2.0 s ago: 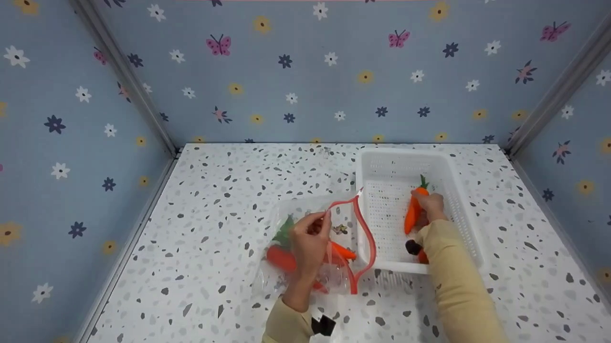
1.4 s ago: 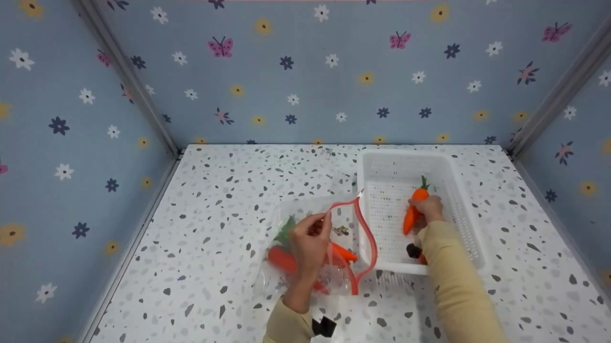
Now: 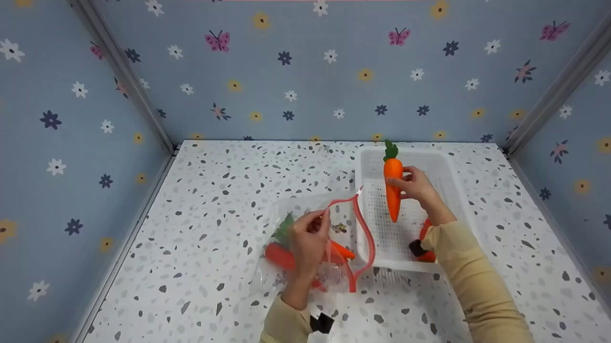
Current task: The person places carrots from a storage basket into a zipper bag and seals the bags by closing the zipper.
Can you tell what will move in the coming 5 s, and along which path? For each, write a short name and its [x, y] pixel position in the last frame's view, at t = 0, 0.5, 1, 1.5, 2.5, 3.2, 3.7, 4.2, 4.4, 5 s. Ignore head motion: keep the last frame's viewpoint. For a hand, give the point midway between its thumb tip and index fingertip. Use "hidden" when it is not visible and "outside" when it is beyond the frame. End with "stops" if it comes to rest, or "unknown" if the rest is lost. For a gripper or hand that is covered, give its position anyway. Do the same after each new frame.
orange carrot with green leaves: [393, 185] [388, 206] [390, 228] [381, 254] [338, 247] [326, 265] stops
right hand: [386, 170] [374, 188] [373, 213] [360, 241] [318, 227] [329, 233] [362, 231] [393, 212] [405, 209] [421, 216]

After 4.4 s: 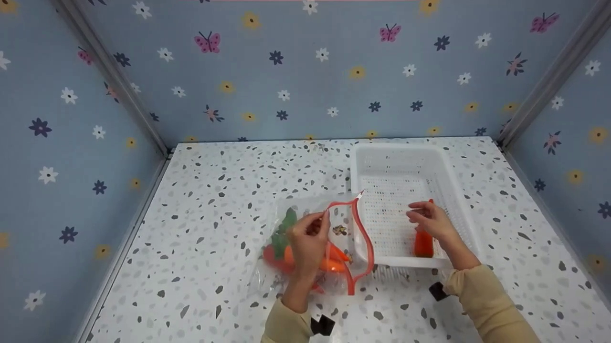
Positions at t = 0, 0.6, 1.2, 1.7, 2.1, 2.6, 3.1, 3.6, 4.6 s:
red-orange chili pepper: [424, 239] [424, 232] [423, 230] [424, 230] [423, 232] [420, 229] [408, 225] [394, 245] [359, 267]
right hand: [401, 205] [417, 212] [414, 226] [414, 233] [415, 232] [412, 225] [400, 216] [392, 233] [351, 252]

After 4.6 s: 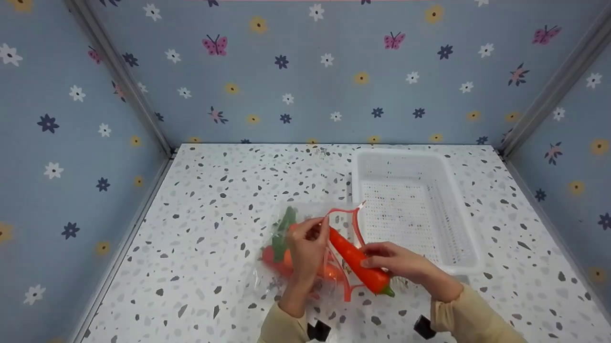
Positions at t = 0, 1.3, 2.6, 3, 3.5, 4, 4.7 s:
clear zipper bag with red seal: [309, 251] [312, 246] [323, 233] [328, 228] [320, 222] [322, 228] [322, 231]
red-orange chili pepper: [360, 263] hidden hidden [327, 217] [323, 218] hidden hidden
left hand: [322, 215] [312, 206] [311, 178] [310, 175] [320, 175] [347, 171] [351, 168]
right hand: [351, 255] [331, 224] [348, 195] [356, 181] [355, 170] stops

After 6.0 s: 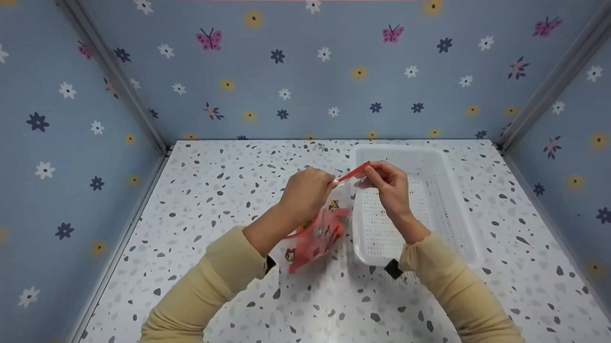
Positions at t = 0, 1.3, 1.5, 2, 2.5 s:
clear zipper bag with red seal: [322, 225] [323, 207] [321, 205] [316, 207] [304, 198]
left hand: [329, 181] [264, 186] [261, 185] [257, 176] [242, 158]
right hand: [357, 165] [378, 160] [379, 159] [382, 156] [387, 155]

